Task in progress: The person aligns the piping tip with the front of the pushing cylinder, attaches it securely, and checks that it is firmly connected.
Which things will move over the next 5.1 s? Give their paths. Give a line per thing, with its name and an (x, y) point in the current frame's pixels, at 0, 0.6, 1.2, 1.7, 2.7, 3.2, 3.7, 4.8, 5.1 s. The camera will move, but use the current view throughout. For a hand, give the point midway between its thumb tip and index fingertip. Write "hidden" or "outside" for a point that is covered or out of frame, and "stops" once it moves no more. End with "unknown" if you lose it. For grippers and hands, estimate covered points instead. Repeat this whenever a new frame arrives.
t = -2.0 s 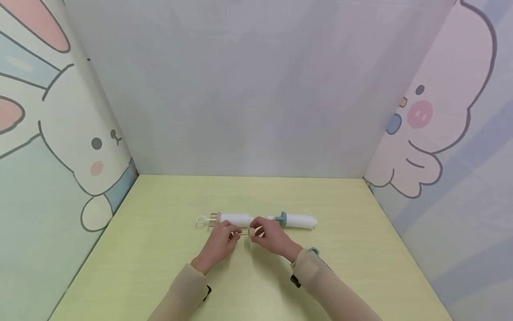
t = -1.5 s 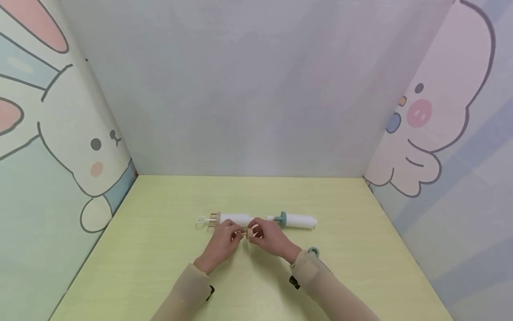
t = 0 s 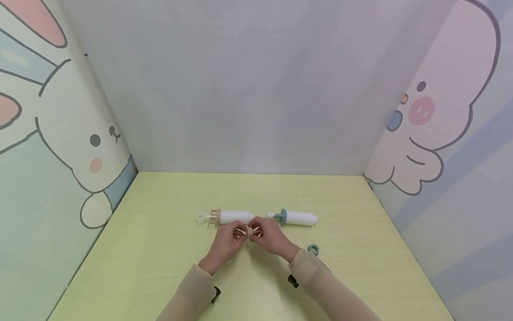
long beige piping tip: (251, 232) (253, 231) (255, 231) (255, 232) (258, 230) (259, 229) (260, 228) (264, 226) (264, 226)
beige coupler ring: (250, 232) (251, 231) (251, 232) (249, 233) (251, 230) (252, 229) (254, 228) (258, 227) (259, 226)
left hand: (248, 237) (248, 237) (249, 236) (249, 235) (243, 230) (230, 220) stops
right hand: (247, 236) (248, 236) (247, 236) (246, 237) (248, 234) (250, 232) (251, 231) (256, 229) (257, 229)

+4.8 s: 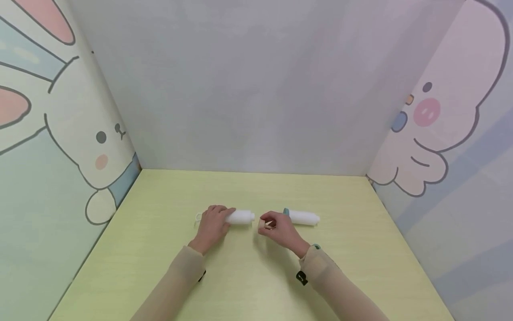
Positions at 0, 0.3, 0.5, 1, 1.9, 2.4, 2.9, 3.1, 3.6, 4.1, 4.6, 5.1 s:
white piping syringe with beige collar: (234, 217) (236, 218) (236, 219) (236, 223) (239, 225) (240, 225) stops
left hand: (231, 220) (233, 221) (234, 222) (234, 225) (236, 228) (238, 227) stops

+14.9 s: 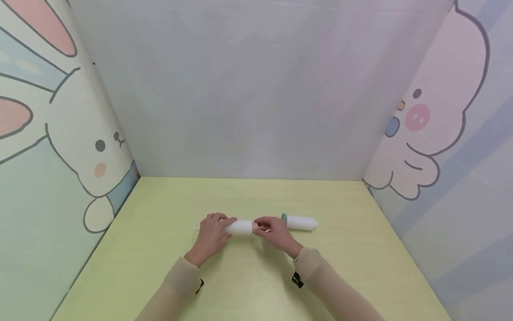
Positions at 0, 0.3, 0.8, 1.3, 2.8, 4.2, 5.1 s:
left hand: (233, 230) (231, 233) (228, 236) (228, 235) (253, 232) (292, 254) (291, 255)
right hand: (253, 229) (250, 232) (248, 235) (249, 234) (272, 227) (309, 255) (310, 258)

